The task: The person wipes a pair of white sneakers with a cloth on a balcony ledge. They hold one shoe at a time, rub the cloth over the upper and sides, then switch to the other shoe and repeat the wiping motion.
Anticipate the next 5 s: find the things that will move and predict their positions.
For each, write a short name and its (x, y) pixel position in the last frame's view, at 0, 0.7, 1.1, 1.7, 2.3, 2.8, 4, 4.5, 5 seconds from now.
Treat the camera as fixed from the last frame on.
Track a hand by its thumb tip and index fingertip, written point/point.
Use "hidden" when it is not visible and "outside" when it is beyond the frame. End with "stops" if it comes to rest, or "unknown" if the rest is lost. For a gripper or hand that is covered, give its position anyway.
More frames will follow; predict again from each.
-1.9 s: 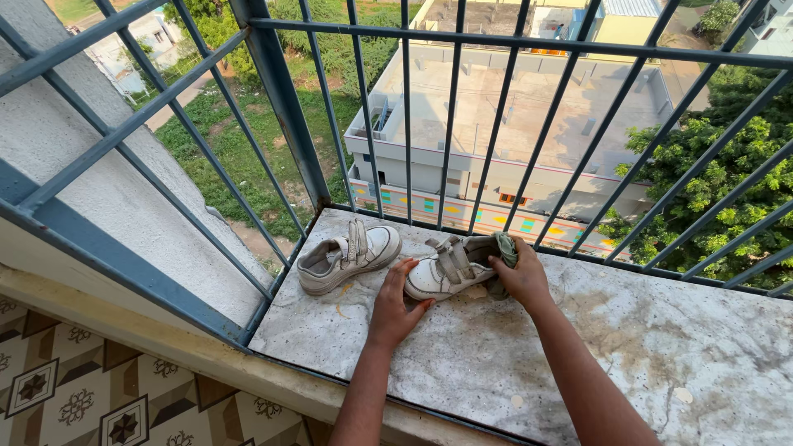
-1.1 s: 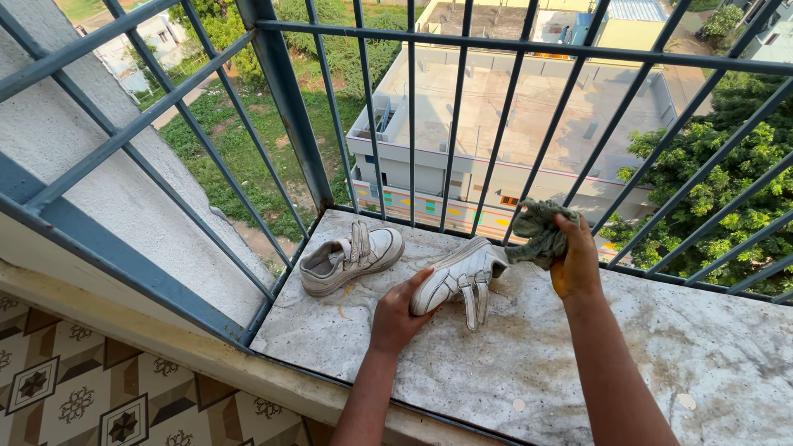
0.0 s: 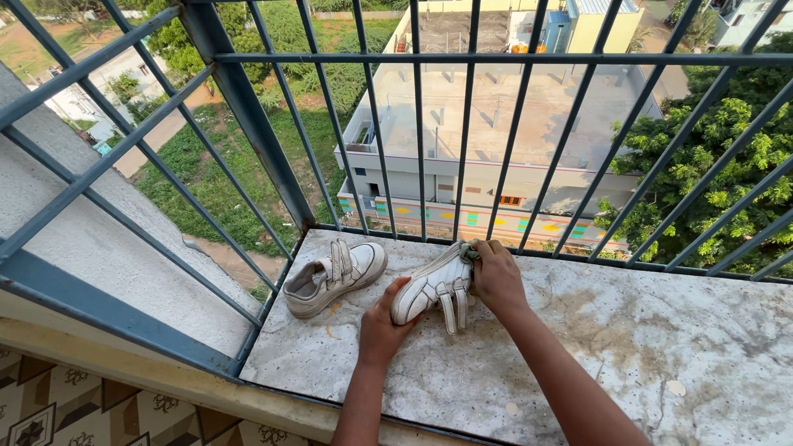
white velcro sneaker: (436, 282) (429, 286) (437, 281) (411, 284) (409, 278) (409, 280) (410, 279) (409, 280) (425, 273)
green cloth: (471, 253) (449, 253) (477, 252) (465, 287) (423, 296) (434, 283) (407, 311) (422, 276) (386, 299)
left hand: (425, 313)/(407, 276) (426, 312)/(406, 274) (425, 312)/(406, 274) (397, 293)/(383, 281) (379, 289)/(375, 291) (373, 291)/(374, 296) (370, 293)/(372, 300) (367, 301)/(376, 282) (385, 305)/(388, 282)
right hand: (478, 259)/(474, 246) (442, 270)/(435, 256) (481, 246)/(471, 233) (470, 274)/(466, 267) (424, 303)/(429, 288) (438, 295)/(440, 275) (417, 322)/(416, 302) (420, 292)/(417, 273) (396, 302)/(388, 284)

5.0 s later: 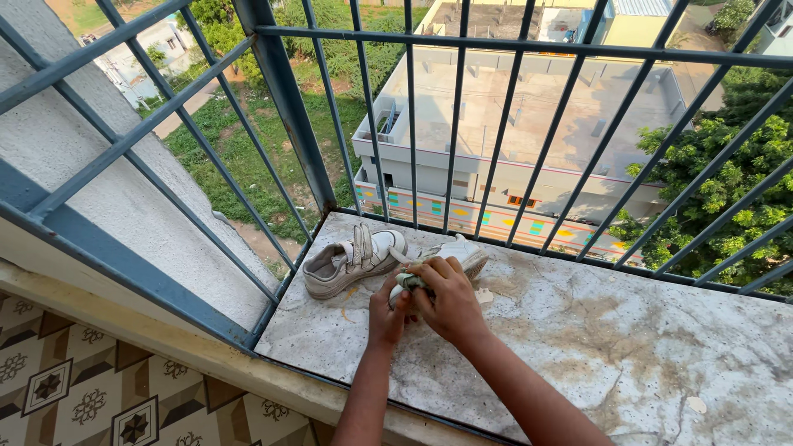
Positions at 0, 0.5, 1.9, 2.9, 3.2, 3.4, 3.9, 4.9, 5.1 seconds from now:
white velcro sneaker: (449, 261) (456, 277) (468, 272) stops
white velcro sneaker: (354, 261) (354, 261) (354, 261) (354, 261) (356, 259) (371, 255) (397, 269) (393, 269) (385, 259)
green cloth: (410, 284) (505, 256) (455, 255) (399, 291) (395, 283) (389, 288) (376, 275) (350, 251) (381, 257)
left hand: (408, 290)/(411, 267) (430, 310)/(420, 262) (434, 298)/(422, 266) (359, 280)/(342, 266) (363, 281)/(334, 266) (362, 279)/(351, 269) (375, 274)/(376, 274) (373, 276)/(372, 267) (373, 274)/(372, 273)
right hand: (420, 287)/(413, 269) (518, 255)/(518, 248) (442, 288)/(435, 262) (373, 265)/(383, 230) (372, 274)/(373, 242) (379, 277)/(374, 264) (404, 323)/(389, 319) (355, 248)/(348, 236) (390, 284)/(376, 260)

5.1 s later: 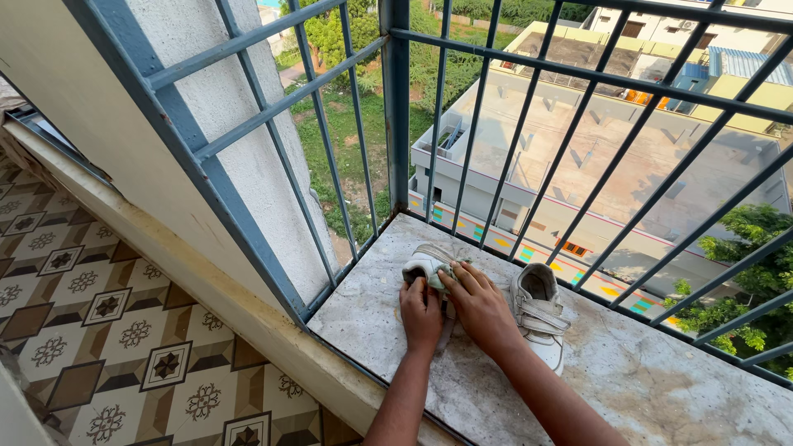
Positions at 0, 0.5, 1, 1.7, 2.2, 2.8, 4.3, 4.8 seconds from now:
white velcro sneaker: (444, 273) (443, 274) (457, 281) (497, 297) (496, 297) (475, 285) (446, 278) (443, 272)
green cloth: (449, 270) (447, 275) (491, 308) (553, 293) (548, 281) (497, 284) (509, 286) (489, 259)
left hand: (433, 285)/(431, 283) (437, 285)/(436, 289) (446, 291)/(442, 295) (487, 337)/(482, 293) (487, 326)/(480, 285) (473, 312)/(472, 297) (452, 290)/(440, 271) (451, 286)/(441, 270)
right hand: (451, 299)/(443, 271) (450, 276)/(453, 256) (480, 329)/(493, 299) (537, 310)/(542, 287) (540, 294)/(548, 269) (492, 271)/(498, 260) (515, 284)/(514, 269) (476, 279)/(488, 252)

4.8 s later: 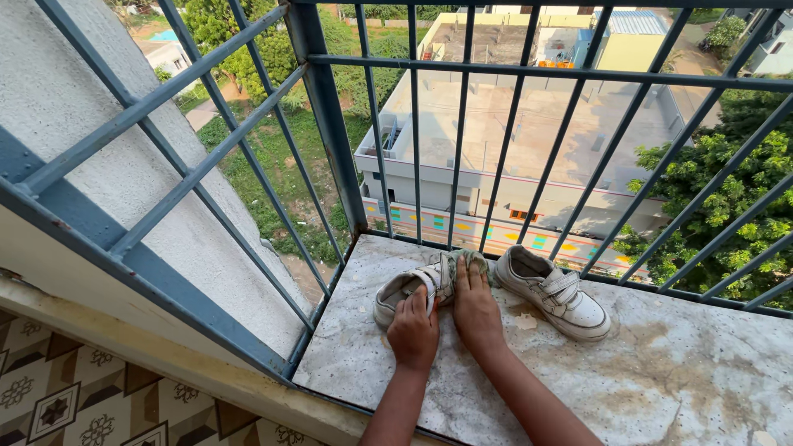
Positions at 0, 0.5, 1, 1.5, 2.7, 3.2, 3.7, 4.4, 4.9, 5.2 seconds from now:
green cloth: (466, 264) (473, 301) (469, 261) (489, 275) (468, 318) (468, 258) (478, 274) (473, 264) (466, 270) (453, 262)
right hand: (458, 286)/(463, 257) (475, 310)/(475, 288) (468, 265)/(470, 251) (485, 275)/(477, 264) (473, 332)/(463, 304) (462, 268)/(458, 254) (464, 303)/(478, 275) (471, 294)/(474, 259) (471, 293)/(469, 265) (448, 267)/(446, 251)

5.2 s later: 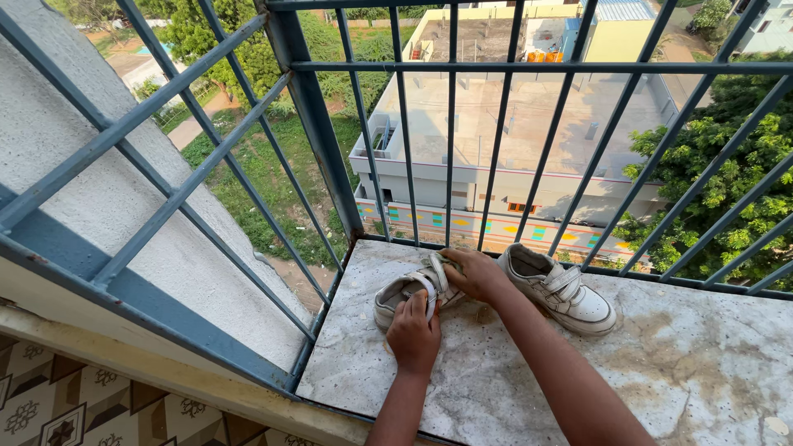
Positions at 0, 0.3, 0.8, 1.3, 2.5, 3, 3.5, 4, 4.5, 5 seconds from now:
white velcro sneaker: (423, 289) (421, 290) (426, 288) (440, 311) (432, 297) (428, 307) (425, 301) (427, 308) (438, 293) (433, 307)
green cloth: (451, 261) (422, 262) (459, 271) (465, 268) (437, 284) (415, 303) (417, 307) (448, 265) (425, 310) (435, 280)
left hand: (437, 302)/(423, 293) (436, 303)/(423, 293) (451, 312)/(428, 289) (430, 331)/(407, 320) (420, 310)/(411, 330) (418, 323)/(412, 317) (416, 327)/(411, 318) (417, 322)/(412, 314) (408, 315)/(413, 323) (408, 321)/(413, 318)
right hand: (446, 267)/(443, 251) (440, 266)/(427, 252) (467, 268)/(467, 257) (471, 262)/(473, 260) (446, 298)/(436, 284) (425, 310)/(412, 301) (433, 324)/(420, 311) (456, 263)/(459, 239) (417, 349)/(425, 316) (442, 289)/(435, 266)

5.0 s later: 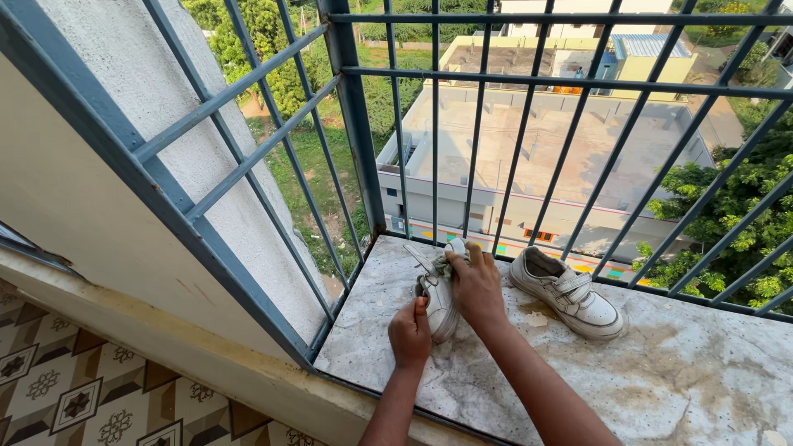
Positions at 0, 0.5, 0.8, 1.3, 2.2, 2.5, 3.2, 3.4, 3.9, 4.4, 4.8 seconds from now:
white velcro sneaker: (444, 290) (448, 289) (445, 296) (451, 282) (450, 281) (445, 294) (445, 295) (450, 281) (452, 279) (449, 316) (465, 298)
green cloth: (449, 264) (459, 299) (461, 274) (433, 322) (429, 322) (456, 275) (456, 256) (440, 282) (443, 304) (495, 293) (507, 271)
left hand: (420, 299)/(425, 300) (416, 298)/(426, 302) (419, 299)/(428, 303) (421, 298)/(429, 305) (421, 295)/(428, 308) (419, 295)/(426, 314) (422, 296)/(427, 307) (418, 297)/(425, 309) (410, 303)/(432, 309) (411, 304)/(395, 283) (462, 320)/(430, 290)
right hand: (454, 272)/(449, 251) (473, 282)/(460, 278) (473, 281)/(465, 243) (444, 331)/(440, 308) (445, 336)/(443, 324) (478, 270)/(474, 262) (458, 269)/(461, 250) (441, 303)/(447, 286) (435, 340)/(443, 284) (484, 313)/(478, 285) (502, 284)/(496, 276)

